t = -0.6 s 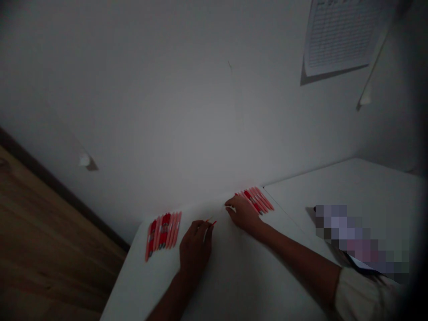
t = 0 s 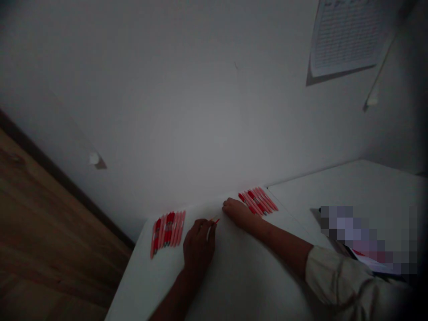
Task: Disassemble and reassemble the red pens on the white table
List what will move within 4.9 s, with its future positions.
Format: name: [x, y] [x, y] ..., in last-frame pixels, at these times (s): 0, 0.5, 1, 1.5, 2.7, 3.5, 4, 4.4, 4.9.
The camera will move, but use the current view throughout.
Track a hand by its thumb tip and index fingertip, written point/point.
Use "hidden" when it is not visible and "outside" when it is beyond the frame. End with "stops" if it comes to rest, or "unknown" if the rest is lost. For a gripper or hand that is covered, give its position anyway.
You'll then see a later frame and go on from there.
right hand: [228, 212]/[226, 214] [229, 207]/[224, 205] [225, 224]/[224, 221] [226, 223]/[225, 220] [224, 228]/[223, 229] [238, 217]/[239, 210] [235, 217]/[232, 213] [232, 211]/[231, 211] [233, 211]/[233, 210]

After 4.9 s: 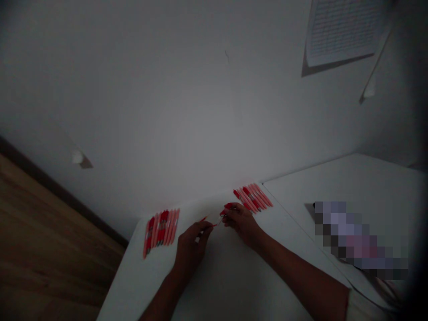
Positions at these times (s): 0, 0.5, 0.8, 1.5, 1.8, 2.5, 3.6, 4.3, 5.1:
clear pen barrel with red clip: [227, 210] [223, 214] [222, 214] [220, 222] [218, 223] [219, 225] [220, 217] stops
left hand: [210, 229]/[212, 227] [208, 227]/[210, 224] [208, 227]/[209, 222] [204, 222]/[203, 219] [203, 221]/[203, 220] [199, 221]/[200, 220] [203, 226]/[202, 217] [196, 222]/[196, 222] [193, 224]/[197, 228]
right hand: [226, 210]/[227, 208] [223, 215]/[226, 213] [222, 216]/[225, 214] [216, 226]/[216, 223] [216, 227]/[215, 223] [216, 228]/[213, 225] [218, 222]/[219, 220] stops

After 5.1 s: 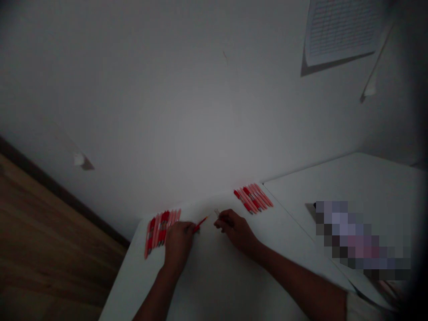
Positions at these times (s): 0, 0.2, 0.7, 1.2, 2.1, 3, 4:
clear pen barrel with red clip: [219, 218] [219, 218] [219, 219] [219, 219] [217, 221] [217, 230] [218, 231]
left hand: [194, 225]/[197, 228] [194, 224]/[196, 228] [193, 223]/[194, 226] [188, 221]/[189, 222] [199, 221]/[202, 225] [205, 227]/[206, 227] [208, 230]/[207, 228]
right hand: [219, 223]/[220, 220] [218, 224]/[220, 221] [218, 224]/[219, 221] [218, 225]/[219, 221] [218, 226]/[214, 222] [219, 234]/[212, 229] [217, 234]/[213, 229]

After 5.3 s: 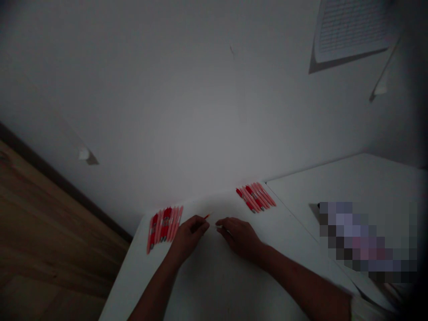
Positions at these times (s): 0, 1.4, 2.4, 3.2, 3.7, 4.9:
clear pen barrel with red clip: [221, 227] [221, 227] [225, 219] [224, 219] stops
red rubber pen grip: hidden hidden [198, 228] [198, 226] [193, 217] [205, 216]
left hand: [208, 223]/[207, 227] [208, 224]/[207, 231] [192, 218]/[192, 215] [195, 228]/[197, 224] [190, 221]/[191, 215] [201, 219]/[206, 215]
right hand: [220, 230]/[217, 227] [220, 230]/[216, 227] [225, 220]/[222, 218] [224, 221]/[221, 219] stops

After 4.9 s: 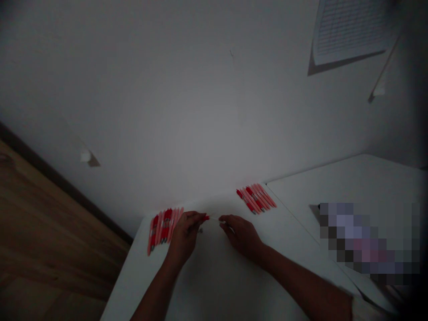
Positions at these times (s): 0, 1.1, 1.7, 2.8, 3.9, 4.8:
red rubber pen grip: [205, 218] [214, 225] [213, 224] [215, 217] stops
red ink refill: hidden hidden hidden [201, 222] [192, 209] [196, 211]
left hand: [202, 220]/[206, 216] [207, 226]/[212, 218] [207, 224]/[209, 215] [192, 224]/[194, 219] [187, 217]/[188, 209] [188, 214]/[182, 211]

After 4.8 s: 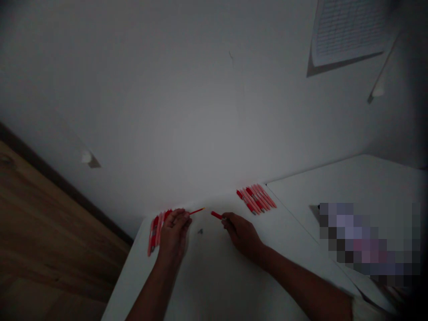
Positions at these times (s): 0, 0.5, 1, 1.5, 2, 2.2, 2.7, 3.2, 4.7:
red ink refill: [196, 211] [194, 213] [196, 214] [195, 215] [195, 215] [196, 215] [195, 215] [196, 215] [204, 220]
left hand: [188, 215]/[183, 212] [187, 216]/[181, 213] [187, 216]/[181, 213] [187, 216]/[181, 214] [188, 217]/[181, 215] [188, 217]/[182, 216] [188, 216]/[182, 214] [189, 218]/[183, 215] [202, 220]/[201, 220]

